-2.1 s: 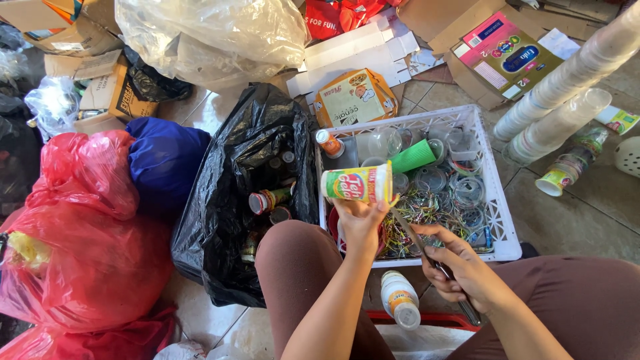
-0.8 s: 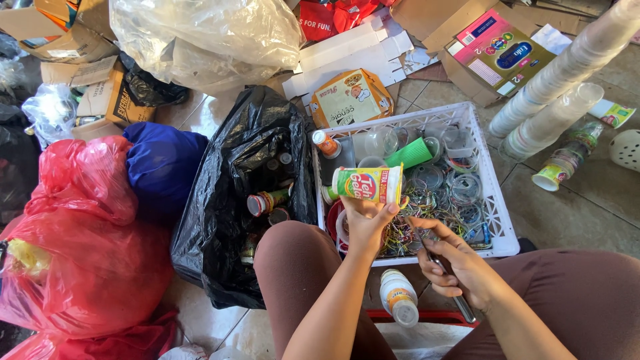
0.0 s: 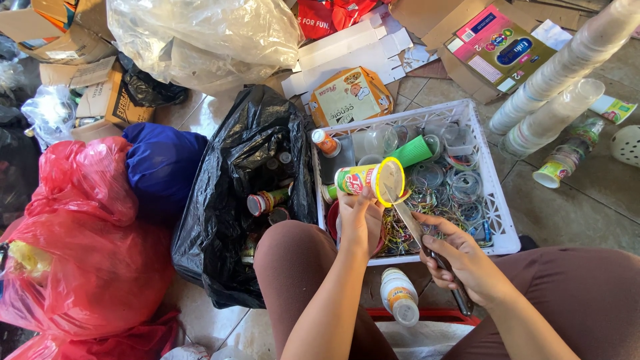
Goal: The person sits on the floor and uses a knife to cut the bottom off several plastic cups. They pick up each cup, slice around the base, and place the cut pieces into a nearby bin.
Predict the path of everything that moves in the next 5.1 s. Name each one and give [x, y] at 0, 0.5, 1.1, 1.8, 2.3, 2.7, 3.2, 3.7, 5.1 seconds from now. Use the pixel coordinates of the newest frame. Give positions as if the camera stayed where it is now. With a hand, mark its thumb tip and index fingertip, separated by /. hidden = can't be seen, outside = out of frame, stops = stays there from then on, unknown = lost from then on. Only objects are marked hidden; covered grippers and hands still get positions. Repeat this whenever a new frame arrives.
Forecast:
yellow and green printed plastic cup: [370, 182] [367, 187] [362, 187] [364, 186] [360, 182] stops
knife with dark handle: [426, 245] [424, 240] [426, 234] [434, 227] [426, 234] [424, 236] stops
left hand: [368, 194]/[355, 177] [363, 194]/[340, 170] [348, 186]/[353, 179] [340, 180]/[353, 173] [337, 180]/[351, 177] [336, 181]/[355, 173] [339, 181]/[350, 175] [335, 182]/[350, 170] [339, 183]/[347, 169]
right hand: [426, 238]/[411, 217] [426, 241]/[414, 215] [426, 241]/[420, 210] [440, 230]/[433, 212] [432, 235]/[424, 213] [431, 243]/[418, 214] [431, 246]/[414, 215] [426, 247]/[410, 217] [426, 244]/[412, 213]

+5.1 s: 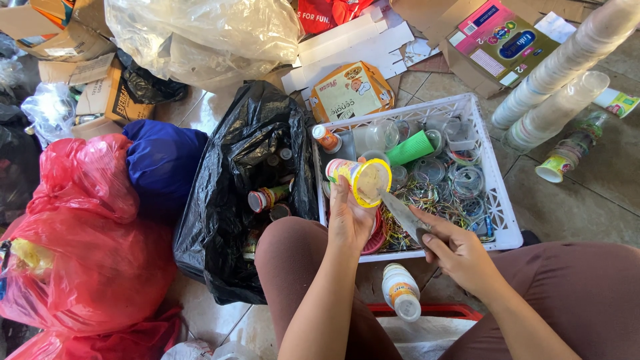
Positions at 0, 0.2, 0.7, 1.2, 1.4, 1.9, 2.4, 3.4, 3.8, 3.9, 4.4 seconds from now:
yellow and green printed plastic cup: [360, 179] [360, 179] [361, 179] [372, 184] [399, 197] [409, 201] [411, 202] [394, 192] [389, 190] [389, 190] [377, 213]
knife with dark handle: [422, 233] [420, 233] [421, 235] [441, 230] [446, 230] [448, 230] [452, 230] [478, 215] [487, 208] [485, 208] [448, 212]
left hand: [340, 180]/[349, 165] [340, 179]/[347, 167] [344, 180]/[344, 166] [357, 184]/[353, 168] [389, 193]/[379, 176] [402, 195]/[391, 181] [402, 195]/[395, 181] [374, 183]/[371, 177] [365, 186]/[377, 175] [365, 187]/[377, 174] [357, 215]/[371, 192]
right hand: [428, 242]/[414, 211] [427, 243]/[411, 212] [426, 244]/[411, 212] [422, 246]/[425, 216] [424, 239]/[427, 221] [426, 234]/[428, 229] [432, 234]/[434, 233] [453, 223]/[456, 217] [464, 214]/[467, 191] [462, 215]/[468, 190] [432, 225]/[446, 205]

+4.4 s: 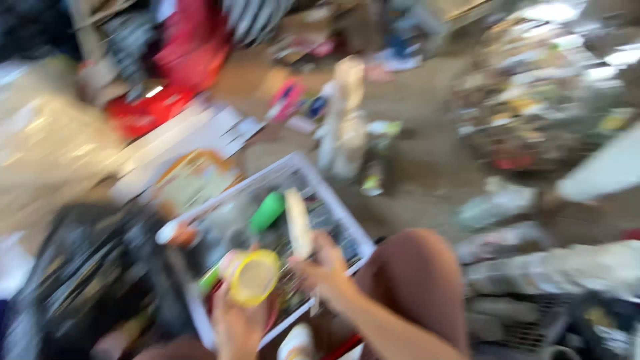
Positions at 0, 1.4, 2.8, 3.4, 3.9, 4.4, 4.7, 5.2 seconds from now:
yellow and green printed plastic cup: [250, 274] [286, 278] [282, 277] [267, 270] [243, 257] [239, 258] [235, 257] [229, 258]
knife with dark handle: [303, 248] [320, 260] [324, 258] [333, 246] [317, 268] [305, 275] stops
left hand: [229, 285]/[239, 256] [269, 274]/[295, 259] [266, 271]/[284, 258] [278, 285]/[262, 266] [231, 266]/[246, 250] [238, 276]/[227, 249] [237, 278]/[228, 246] [232, 274]/[220, 247]
right hand: [294, 264]/[301, 242] [310, 281]/[314, 252] [316, 273]/[320, 243] [340, 242]/[331, 233] [326, 270]/[314, 252] [316, 278]/[298, 260] [323, 286]/[297, 258] [326, 279]/[301, 258]

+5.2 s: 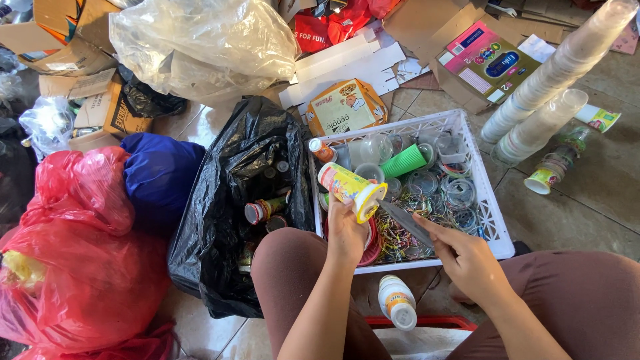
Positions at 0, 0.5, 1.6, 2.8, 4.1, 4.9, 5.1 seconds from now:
left hand: [351, 205]/[345, 178] [352, 207]/[341, 177] [353, 210]/[339, 177] [354, 196]/[329, 178] [359, 191]/[334, 183] stops
right hand: [437, 249]/[419, 218] [438, 250]/[419, 222] [439, 246]/[421, 223] [433, 243]/[418, 219] [432, 229]/[414, 212] [430, 234]/[415, 219] [432, 235]/[416, 221]

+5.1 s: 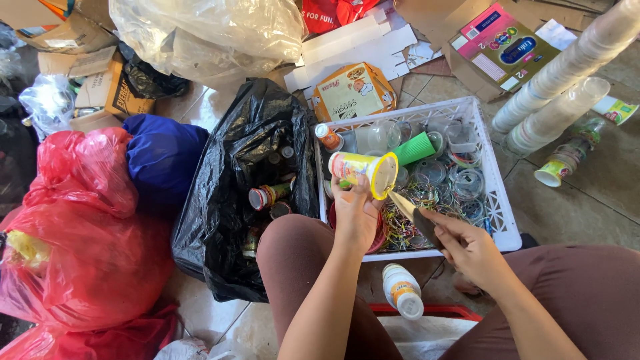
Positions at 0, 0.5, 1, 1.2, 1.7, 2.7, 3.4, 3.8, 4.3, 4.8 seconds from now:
yellow and green printed plastic cup: [364, 171] [364, 172] [366, 173] [362, 172] [380, 176] [364, 224] [383, 217] [380, 222] [362, 215] [393, 244]
knife with dark handle: [423, 224] [425, 228] [431, 238] [432, 242] [455, 209] [403, 224] [431, 228] [434, 224] [431, 207] [437, 238]
left hand: [367, 180]/[341, 169] [367, 178]/[341, 167] [367, 178]/[341, 174] [361, 177]/[339, 175] [365, 177]/[365, 168] [343, 237]/[383, 237] [363, 233]/[396, 234] [367, 233]/[383, 227] [376, 243]/[371, 219] [391, 282]/[391, 233]
right hand: [441, 228]/[425, 213] [440, 228]/[423, 213] [436, 230]/[419, 215] [432, 232]/[416, 214] [453, 213]/[454, 190] [386, 256]/[387, 210] [410, 252]/[414, 214] [411, 241]/[418, 221] [424, 229]/[420, 211] [448, 212]/[432, 245]

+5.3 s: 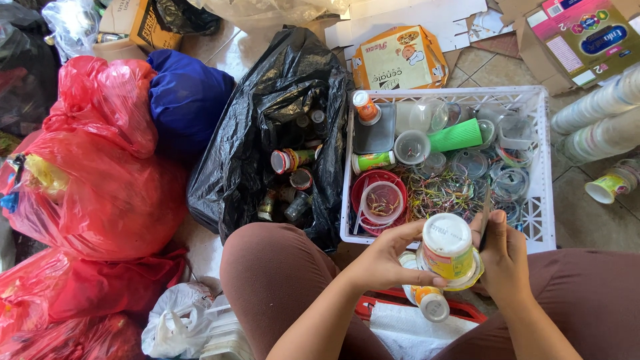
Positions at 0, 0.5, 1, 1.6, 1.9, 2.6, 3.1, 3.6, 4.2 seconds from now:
yellow and green printed plastic cup: [449, 252] [445, 242] [435, 234] [406, 204] [413, 209] [442, 242] [439, 239] [422, 218] [440, 246]
knife with dark handle: [483, 232] [475, 232] [467, 238] [453, 224] [457, 222] [474, 228] [470, 229] [456, 230] [470, 225]
left hand: [437, 289]/[448, 233] [432, 278]/[442, 230] [424, 270]/[434, 225] [405, 242]/[402, 198] [414, 249]/[408, 203] [434, 278]/[440, 221] [432, 276]/[438, 220] [422, 256]/[417, 196] [431, 279]/[433, 224]
right hand: [500, 215]/[475, 242] [488, 215]/[469, 246] [472, 214]/[464, 255] [463, 213]/[462, 253] [469, 211]/[462, 250] [484, 212]/[462, 237] [479, 212]/[462, 241] [466, 216]/[451, 248] [478, 212]/[457, 236]

